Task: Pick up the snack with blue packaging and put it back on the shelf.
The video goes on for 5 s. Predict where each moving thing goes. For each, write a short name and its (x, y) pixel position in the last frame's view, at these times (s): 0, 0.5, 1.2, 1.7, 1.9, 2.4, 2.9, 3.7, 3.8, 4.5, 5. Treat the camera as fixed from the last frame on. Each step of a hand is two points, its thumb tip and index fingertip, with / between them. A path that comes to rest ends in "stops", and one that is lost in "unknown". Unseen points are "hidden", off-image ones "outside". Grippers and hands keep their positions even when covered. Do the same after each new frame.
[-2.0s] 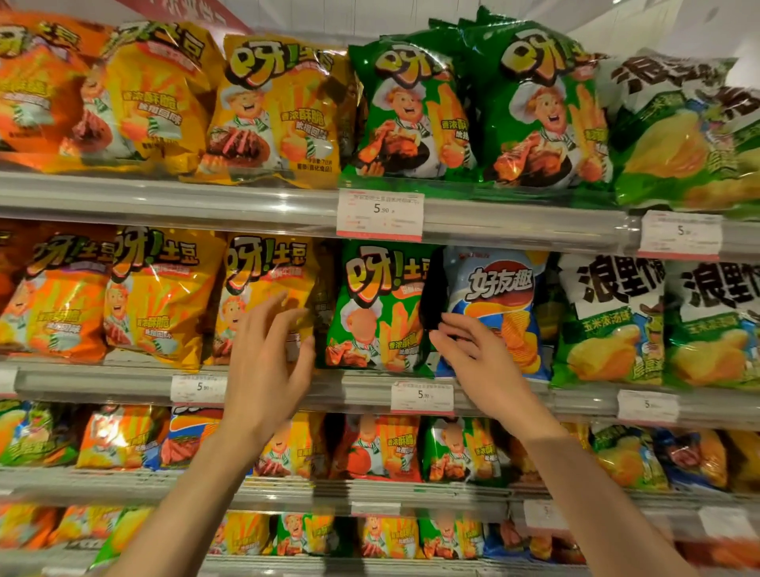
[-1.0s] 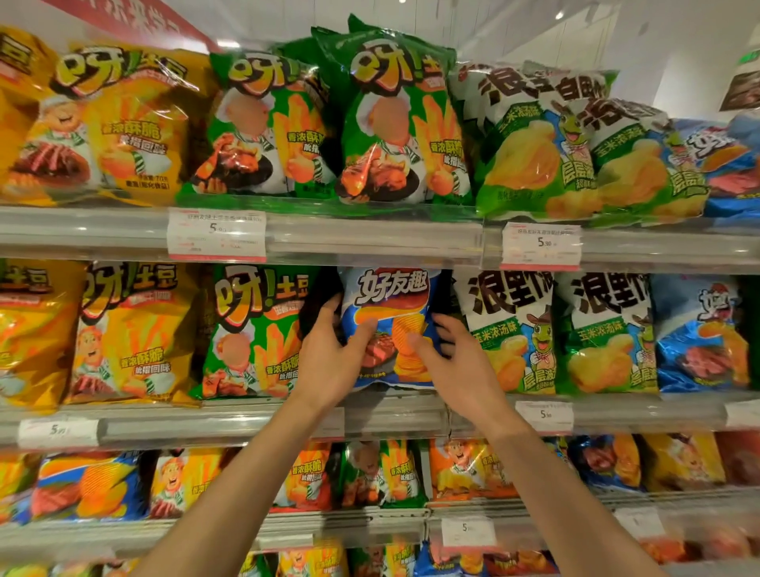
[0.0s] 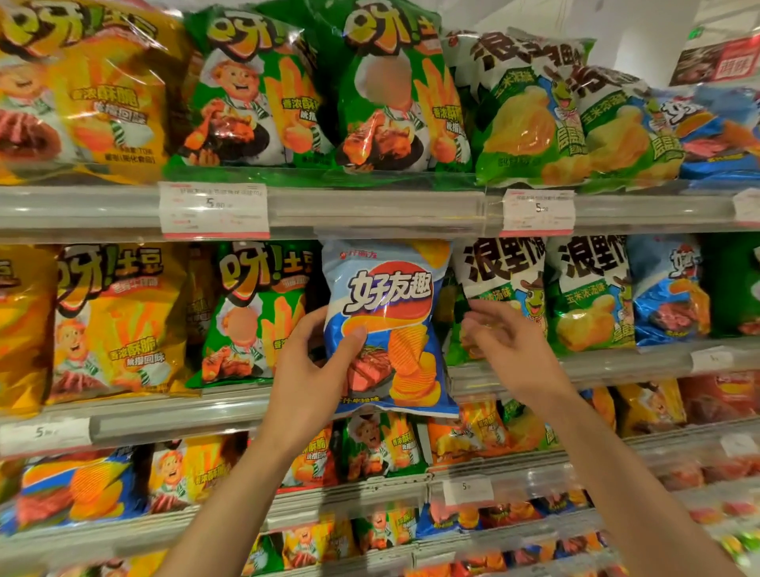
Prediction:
blue steak-flavor chip bag: (387, 327) (449, 374) (692, 382) (753, 306) (731, 298) (729, 296) (720, 301) (740, 278) (727, 278) (741, 283) (735, 272)
green potato stick bag with chef: hidden (755, 281) (755, 281) (755, 281) (755, 281) (755, 281) outside outside outside outside outside
left hand: (358, 334)/(350, 310) (429, 407)/(407, 373) (708, 408)/(651, 378) outside/(710, 298) (739, 306)/(700, 287) (750, 300)/(714, 286) (740, 304)/(722, 295) outside/(740, 266) (758, 271)/(719, 259) outside/(736, 260) outside
right hand: (466, 321)/(467, 302) (565, 434)/(555, 421) outside outside outside outside outside outside outside outside outside

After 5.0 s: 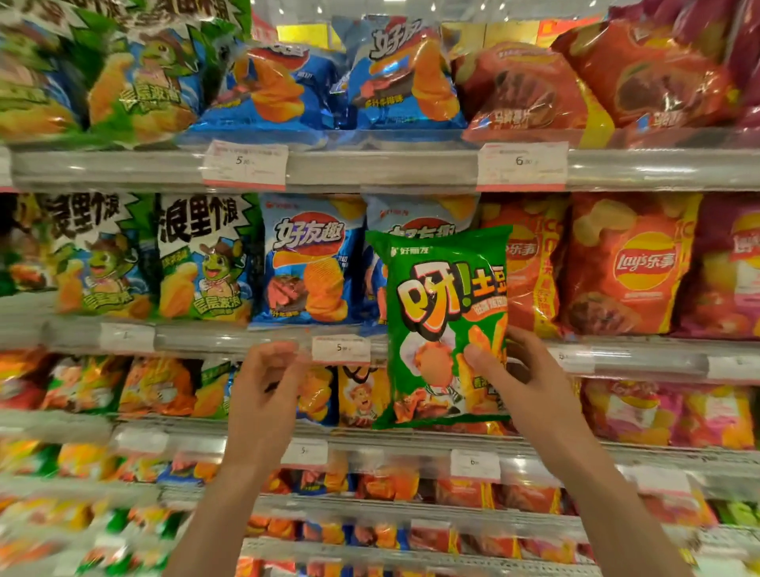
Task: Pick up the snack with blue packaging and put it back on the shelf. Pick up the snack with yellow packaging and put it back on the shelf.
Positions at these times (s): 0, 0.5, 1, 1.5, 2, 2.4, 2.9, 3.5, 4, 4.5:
green potato stick bag with chef: (445, 327) (267, 359) (67, 345) outside (28, 250) (32, 258) (32, 249) stops
left hand: (303, 355)/(302, 350) (107, 391)/(110, 384) outside outside outside outside outside outside (155, 414)/(159, 408) (318, 410)/(322, 393)
right hand: (476, 351)/(485, 323) (254, 389)/(301, 353) outside/(100, 335) outside/(4, 257) outside/(38, 234) outside/(38, 251) outside/(18, 268) (70, 397)/(67, 400) (278, 429)/(272, 427) (390, 404)/(403, 402)

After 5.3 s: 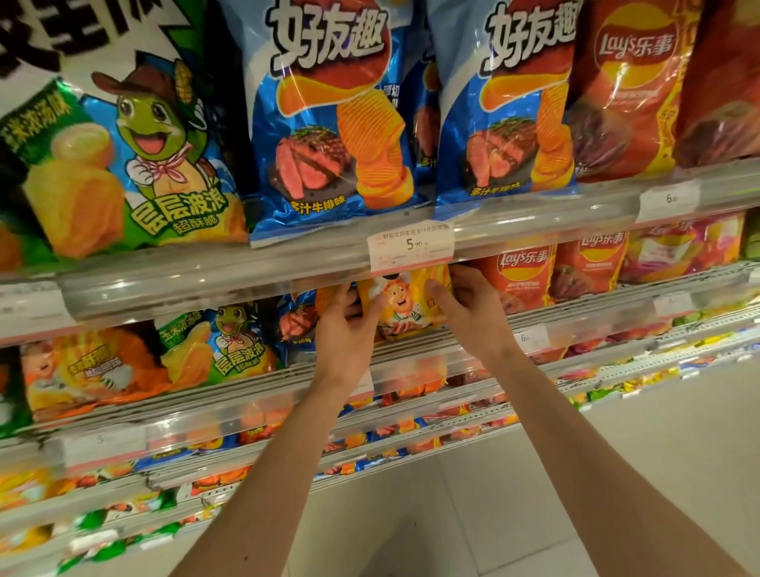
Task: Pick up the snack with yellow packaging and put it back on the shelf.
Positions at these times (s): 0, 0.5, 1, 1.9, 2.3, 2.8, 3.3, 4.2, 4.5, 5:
yellow potato stick bag with chef: (405, 302) (395, 340) (322, 399) outside outside outside outside outside outside outside
left hand: (384, 295)/(370, 273) (366, 358)/(348, 320) (172, 480)/(166, 463) unknown
right hand: (428, 283)/(442, 275) (410, 325)/(426, 317) (315, 422)/(337, 399) outside outside outside outside outside outside outside

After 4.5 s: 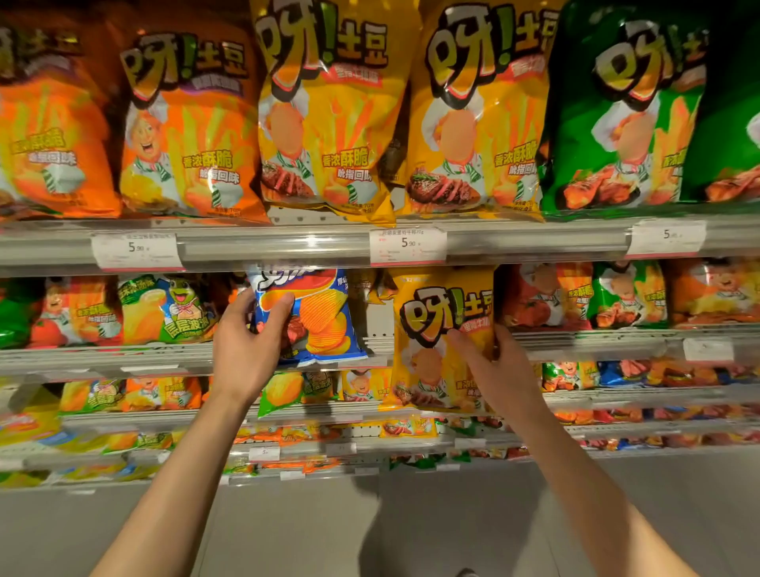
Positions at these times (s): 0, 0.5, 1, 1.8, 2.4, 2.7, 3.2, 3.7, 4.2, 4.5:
yellow potato stick bag with chef: (442, 339) (383, 313) (373, 297) (391, 293) (391, 293) (391, 293) hidden hidden hidden hidden
blue steak-flavor chip bag: (308, 312) (264, 325) (251, 326) (273, 344) (433, 378) (590, 377) outside outside outside outside
left hand: (289, 296)/(268, 289) (245, 322)/(240, 327) (228, 326)/(223, 327) (252, 359)/(242, 344) (427, 411)/(408, 389) (596, 412)/(572, 390) outside outside outside outside
right hand: (454, 332)/(464, 321) (376, 300)/(402, 289) (359, 287)/(399, 264) (407, 335)/(412, 337) (600, 427)/(591, 432) outside/(758, 450) outside outside outside outside

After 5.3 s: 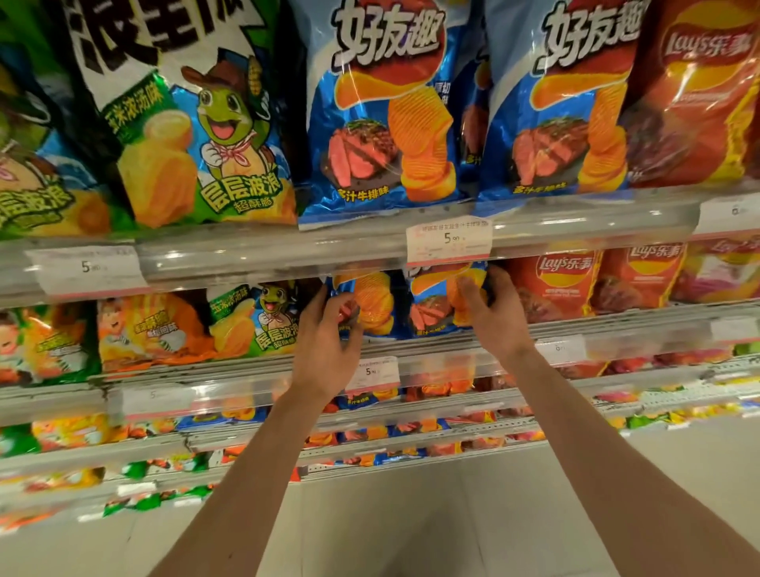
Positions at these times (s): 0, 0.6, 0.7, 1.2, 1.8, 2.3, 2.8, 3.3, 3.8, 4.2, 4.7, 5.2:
orange potato stick bag with chef: (152, 331) (152, 331) (152, 331) (152, 331) (152, 331) (163, 331) (155, 330) (120, 354) (70, 413) outside outside outside
left hand: (358, 325)/(352, 303) (359, 325)/(358, 300) (361, 326)/(362, 300) (275, 347)/(279, 332) (144, 341)/(120, 313) (155, 335)/(106, 310) (124, 309)/(124, 315) (77, 348)/(72, 330) outside/(3, 412) outside outside outside
right hand: (464, 278)/(474, 268) (435, 308)/(473, 271) (438, 309)/(461, 278) (464, 332)/(462, 331) (265, 326)/(283, 318) (256, 320)/(302, 300) (270, 332)/(292, 317) (193, 354)/(194, 354) (86, 411)/(101, 410) outside outside outside

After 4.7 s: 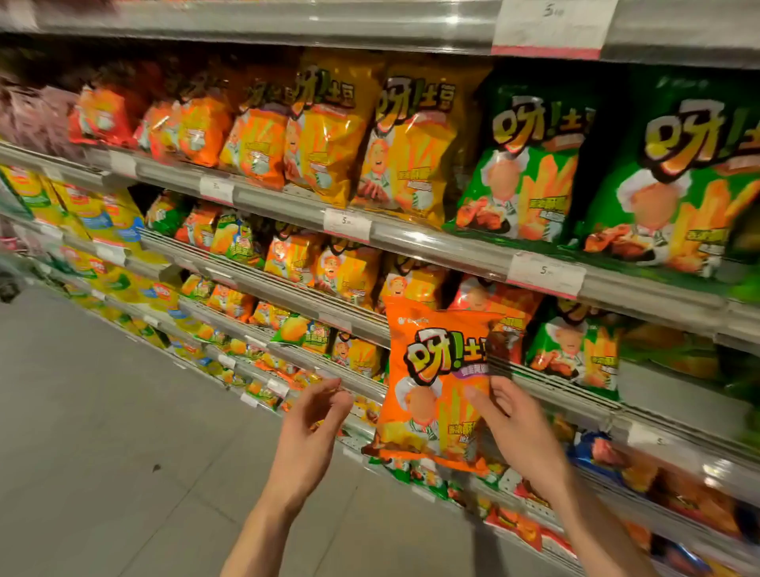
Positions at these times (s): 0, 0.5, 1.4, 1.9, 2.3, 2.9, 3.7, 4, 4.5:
orange potato stick bag with chef: (438, 387) (270, 322) (225, 274) (225, 265) (228, 265) (208, 249) (219, 231) (227, 232) (227, 233)
green and white corn snack bag: (239, 238) (239, 238) (239, 238) (239, 238) (243, 236) (202, 230) (165, 220) (174, 223) (166, 222)
left hand: (349, 398)/(347, 382) (134, 354)/(136, 343) (176, 254)/(179, 250) (224, 229)/(221, 234) (229, 221)/(229, 227) (188, 213)/(188, 216) (146, 207)/(150, 208) (152, 206)/(163, 213) (145, 212)/(153, 215)
right hand: (467, 391)/(463, 384) (292, 330)/(293, 328) (236, 276)/(247, 283) (233, 271)/(237, 282) (230, 262)/(251, 289) (222, 245)/(227, 265) (246, 217)/(250, 226) (230, 227)/(255, 229) (241, 247)/(242, 244)

